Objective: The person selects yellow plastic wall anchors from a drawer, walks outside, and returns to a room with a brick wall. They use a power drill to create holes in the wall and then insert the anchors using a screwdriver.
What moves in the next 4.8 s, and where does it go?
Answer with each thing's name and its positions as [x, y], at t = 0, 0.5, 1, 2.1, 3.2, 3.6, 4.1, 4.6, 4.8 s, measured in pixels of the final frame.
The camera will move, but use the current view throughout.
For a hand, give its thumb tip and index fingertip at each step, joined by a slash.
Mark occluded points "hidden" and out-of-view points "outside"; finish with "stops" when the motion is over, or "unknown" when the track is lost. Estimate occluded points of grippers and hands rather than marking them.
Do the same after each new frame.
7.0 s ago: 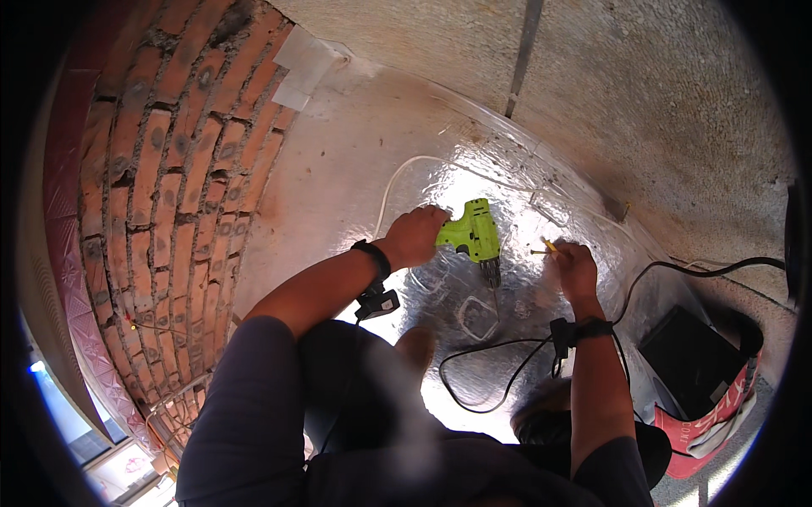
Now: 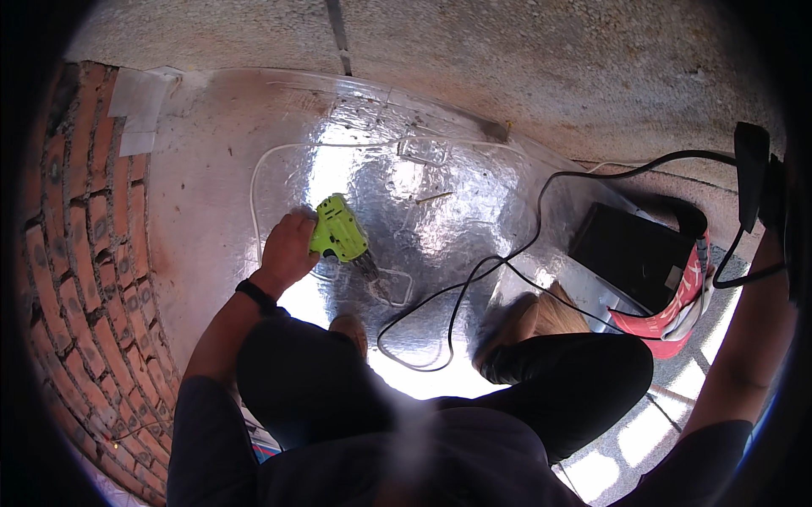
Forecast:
black and yellow screwdriver: hidden hidden hidden hidden hidden hidden hidden outside [466, 451]
left hand: [308, 255]/[307, 228] [305, 254]/[305, 226] [316, 249]/[316, 218] [295, 325]/[269, 290] unknown

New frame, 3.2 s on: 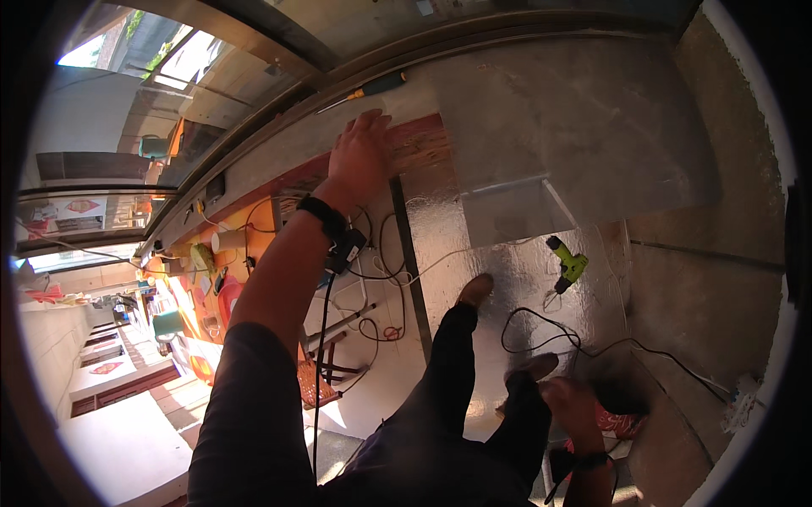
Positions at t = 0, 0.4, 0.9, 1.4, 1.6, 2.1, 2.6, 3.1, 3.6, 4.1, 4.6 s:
black and yellow screwdriver: [365, 90] [371, 90] [340, 127] [535, 336] [584, 348] [590, 336] [596, 323] stops
left hand: [382, 149]/[386, 121] [360, 96]/[372, 70] [341, 128]/[348, 108] [513, 340]/[514, 322] [574, 341]/[566, 338] [569, 335]/[570, 347] [576, 320]/[577, 331] [576, 320]/[578, 330] [581, 322]/[581, 328] stops
right hand: [544, 395]/[551, 381] [519, 392]/[522, 389] [529, 378]/[529, 377] [546, 373]/[535, 370] [588, 351]/[574, 345] [610, 328]/[606, 322] [615, 315]/[617, 310] stops

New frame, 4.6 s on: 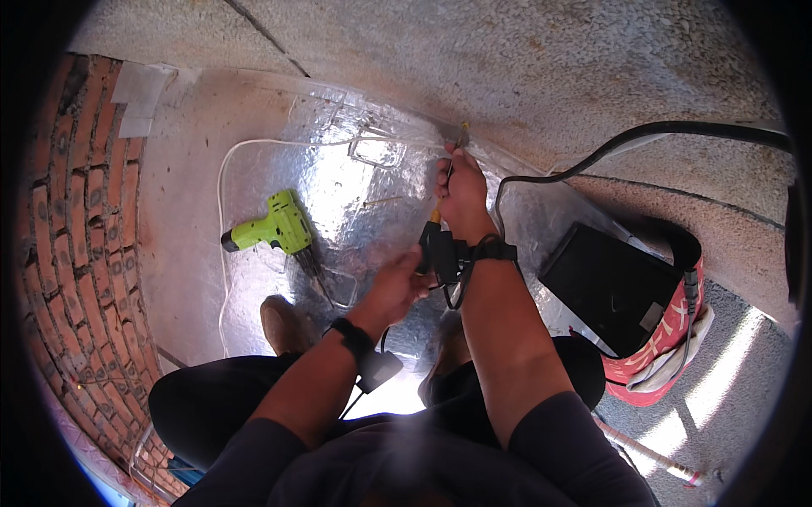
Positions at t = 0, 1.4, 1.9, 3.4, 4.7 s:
left hand: [421, 250]/[431, 261] [431, 251]/[427, 244] [433, 260]/[430, 256] [426, 258]/[419, 245] [428, 255]/[424, 244]

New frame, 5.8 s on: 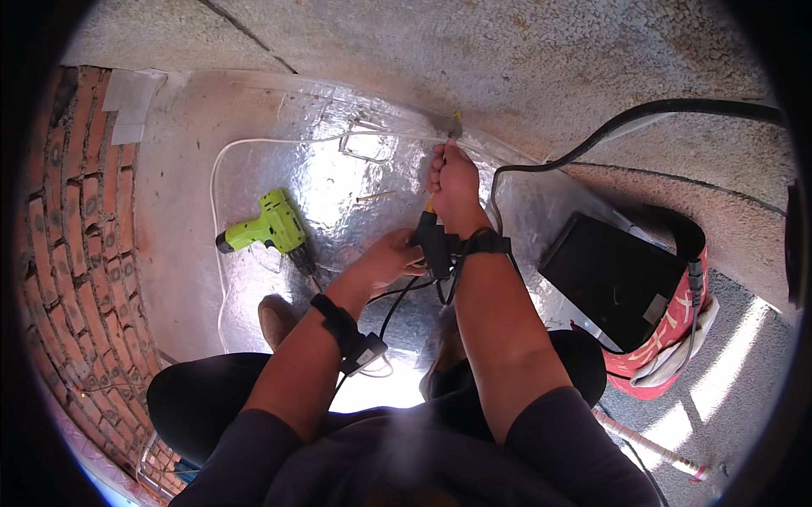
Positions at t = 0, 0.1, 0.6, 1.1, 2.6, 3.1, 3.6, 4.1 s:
left hand: [431, 246]/[429, 244] [426, 249]/[421, 241] [425, 244]/[421, 238] [426, 246]/[419, 239] [433, 244]/[428, 239] [429, 242]/[422, 236] [438, 226]/[432, 238] [439, 222]/[437, 234]
right hand: [452, 141]/[437, 152] [452, 141]/[436, 152] [454, 142]/[439, 151] [454, 142]/[439, 150] [455, 139]/[440, 147] [449, 185]/[434, 190] [445, 234]/[425, 237] [442, 229]/[418, 238]

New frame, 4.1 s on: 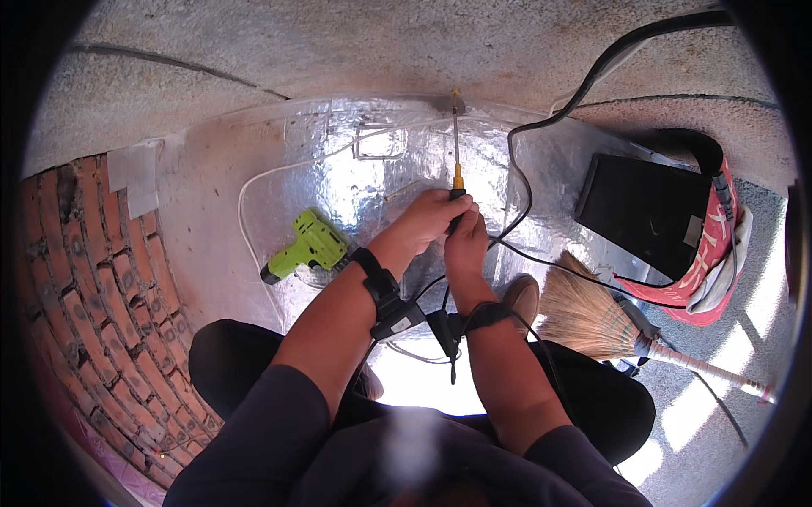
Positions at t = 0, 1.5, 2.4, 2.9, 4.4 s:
left hand: [469, 198]/[470, 210] [461, 196]/[462, 208] [471, 195]/[471, 207] [471, 190]/[471, 207] [466, 179]/[465, 201]

